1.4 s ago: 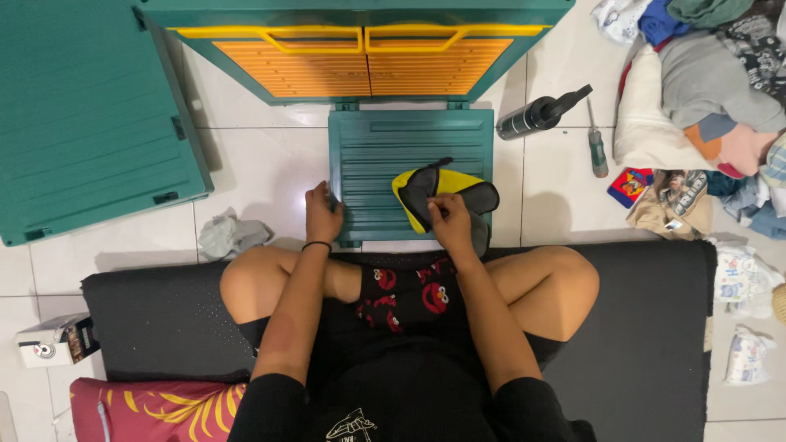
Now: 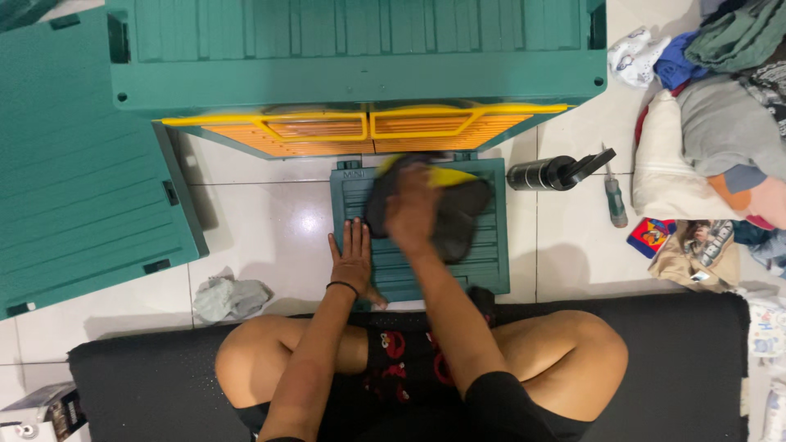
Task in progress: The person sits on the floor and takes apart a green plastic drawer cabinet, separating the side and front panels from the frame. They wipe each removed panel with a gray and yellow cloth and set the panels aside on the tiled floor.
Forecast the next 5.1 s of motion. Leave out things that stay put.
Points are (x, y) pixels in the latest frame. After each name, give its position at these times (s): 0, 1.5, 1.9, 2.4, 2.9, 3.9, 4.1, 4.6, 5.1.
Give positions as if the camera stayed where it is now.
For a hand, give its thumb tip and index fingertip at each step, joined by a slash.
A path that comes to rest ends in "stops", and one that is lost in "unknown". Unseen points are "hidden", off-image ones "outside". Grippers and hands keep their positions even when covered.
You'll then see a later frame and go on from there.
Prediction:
gray and yellow cloth: (430, 203) (450, 197) (353, 196) (460, 204) (407, 203) (379, 200) (383, 201) (492, 212) (428, 208)
left hand: (381, 311)/(362, 225) (369, 315)/(350, 226) (366, 316)/(350, 233) (365, 312)/(346, 226) (368, 315)/(349, 228) (364, 315)/(348, 234) (363, 316)/(347, 237) (370, 316)/(352, 227) (372, 314)/(354, 225)
right hand: (389, 199)/(404, 168) (423, 190)/(435, 161) (317, 208)/(310, 179) (442, 201)/(448, 178) (361, 207)/(356, 189) (342, 214)/(331, 189) (342, 222)/(328, 197) (467, 213)/(479, 189) (398, 224)/(391, 199)

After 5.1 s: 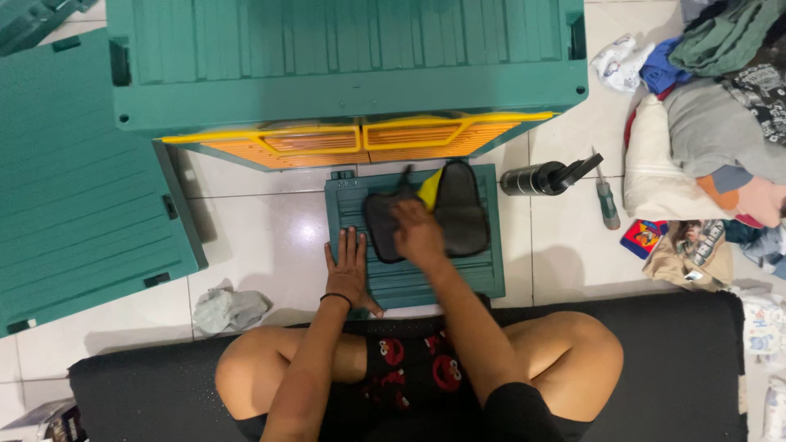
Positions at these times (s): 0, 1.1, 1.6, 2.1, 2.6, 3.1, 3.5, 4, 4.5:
gray and yellow cloth: (430, 215) (468, 231) (408, 231) (467, 253) (450, 250) (435, 251) (468, 249) (367, 235) (357, 249)
left hand: (378, 318)/(359, 233) (379, 324)/(359, 237) (375, 319)/(356, 235) (379, 326)/(357, 241) (379, 325)/(355, 241) (377, 325)/(356, 240) (382, 317)/(343, 239) (352, 329)/(314, 256) (347, 324)/(327, 262)
right hand: (401, 230)/(394, 207) (464, 220)/(472, 203) (372, 246)/(367, 219) (447, 255)/(469, 231) (434, 269)/(431, 244) (384, 271)/(389, 240) (438, 258)/(455, 229) (333, 273)/(319, 244) (334, 286)/(322, 258)

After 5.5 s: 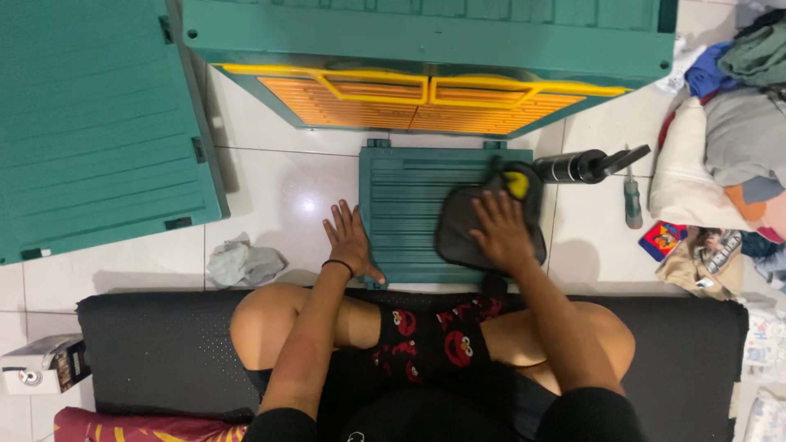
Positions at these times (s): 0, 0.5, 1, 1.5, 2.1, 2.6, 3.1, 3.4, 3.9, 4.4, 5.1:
gray and yellow cloth: (494, 219) (430, 218) (513, 215) (434, 213) (498, 207) (465, 205) (484, 206) (433, 195) (517, 178) (437, 180) (506, 194)
left hand: (383, 284)/(350, 206) (387, 282)/(355, 206) (394, 285)/(360, 208) (394, 284)/(362, 207) (395, 284)/(359, 207) (398, 284)/(364, 205) (398, 283)/(362, 205) (397, 282)/(367, 209) (398, 281)/(363, 204) stops
right hand: (471, 232)/(476, 199) (382, 240)/(387, 205) (492, 210)/(514, 182) (388, 233)/(397, 198) (454, 208)/(475, 177) (442, 222)/(445, 189) (436, 213)/(453, 181) (395, 223)/(398, 188) (496, 166)/(530, 145) (408, 194)/(410, 160) (470, 190)/(491, 165)

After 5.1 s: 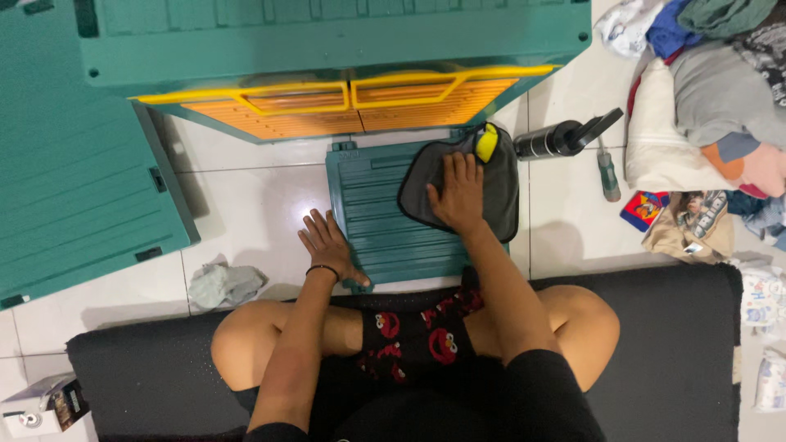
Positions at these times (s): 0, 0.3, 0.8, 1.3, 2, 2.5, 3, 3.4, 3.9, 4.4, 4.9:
gray and yellow cloth: (463, 184) (411, 182) (475, 175) (347, 184) (352, 182) (441, 195) (376, 222) (450, 225) (400, 237) (430, 238) (412, 245)
left hand: (367, 285)/(323, 212) (366, 287)/(322, 213) (365, 285)/(323, 211) (362, 286)/(326, 225) (358, 286)/(321, 221) (360, 289)/(322, 214) (352, 295)/(321, 224) stops
right hand: (427, 185)/(445, 157) (360, 192)/(372, 165) (478, 174)/(492, 147) (329, 192)/(327, 162) (325, 186)/(324, 155) (437, 203)/(441, 170) (357, 252)/(342, 220) (433, 253)/(423, 222) (368, 263)/(358, 254) (409, 258)/(409, 252) (401, 266)/(401, 262)

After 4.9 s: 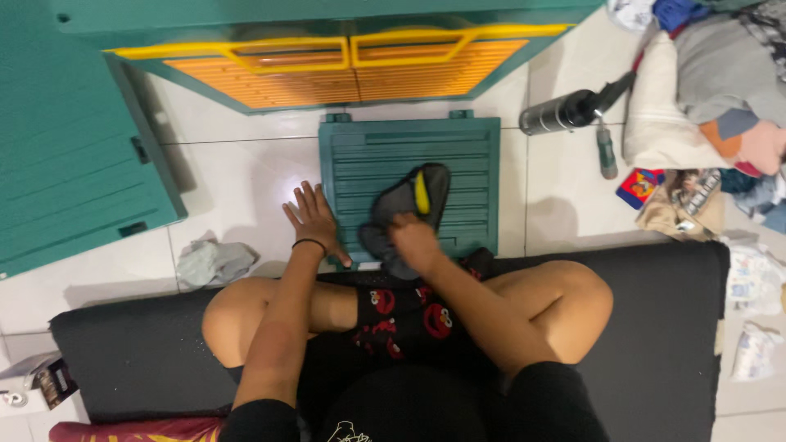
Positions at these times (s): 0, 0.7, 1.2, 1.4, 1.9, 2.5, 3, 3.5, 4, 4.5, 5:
gray and yellow cloth: (408, 216) (459, 219) (450, 219) (485, 218) (404, 232) (480, 216) (497, 188) (431, 137) (396, 144) (340, 203) (331, 165)
left hand: (349, 266)/(313, 186) (352, 269)/(313, 187) (352, 268)/(314, 187) (351, 270)/(314, 187) (348, 267)/(311, 189) (350, 268)/(308, 191) (431, 203)/(411, 165) (418, 201)/(396, 173) (325, 256)/(289, 224) (329, 272)/(312, 251) (331, 271)/(314, 243)
right hand: (396, 237)/(397, 233) (427, 239)/(421, 226) (448, 238)/(444, 233) (491, 234)/(490, 235) (372, 266)/(368, 258) (460, 235)/(471, 207) (470, 187)/(493, 156) (393, 141)/(395, 106) (356, 143)/(356, 110) (326, 251)/(299, 235) (303, 188)/(290, 153)

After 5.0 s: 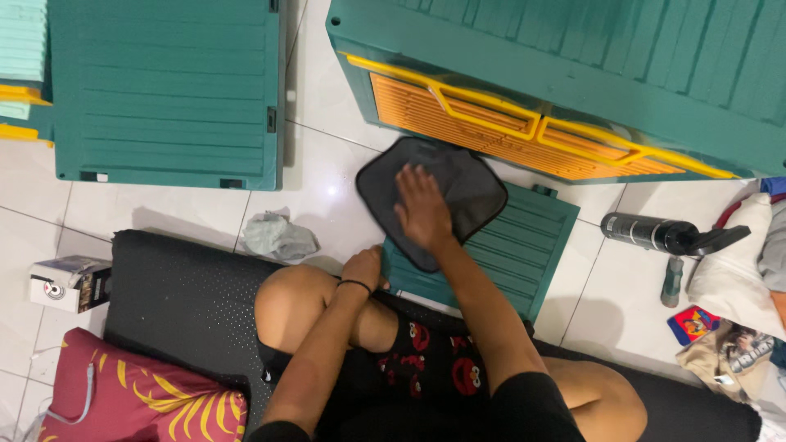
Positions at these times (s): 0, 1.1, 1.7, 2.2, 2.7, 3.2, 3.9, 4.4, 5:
gray and yellow cloth: (430, 196) (492, 275) (455, 266) (551, 297) (449, 254) (529, 282) (535, 288) (481, 260) (555, 272)
left hand: (383, 287)/(377, 255) (387, 288)/(395, 234) (386, 260)/(395, 230) (387, 276)/(401, 224) (388, 275)/(397, 227) (391, 292)/(401, 228) stops
right hand: (397, 206)/(400, 173) (461, 311)/(445, 285) (415, 295)/(403, 269) (528, 313)/(529, 303) (412, 266)/(405, 250) (503, 308)/(500, 295) (523, 315)/(523, 308) (447, 278)/(445, 249) (534, 300)/(534, 267)

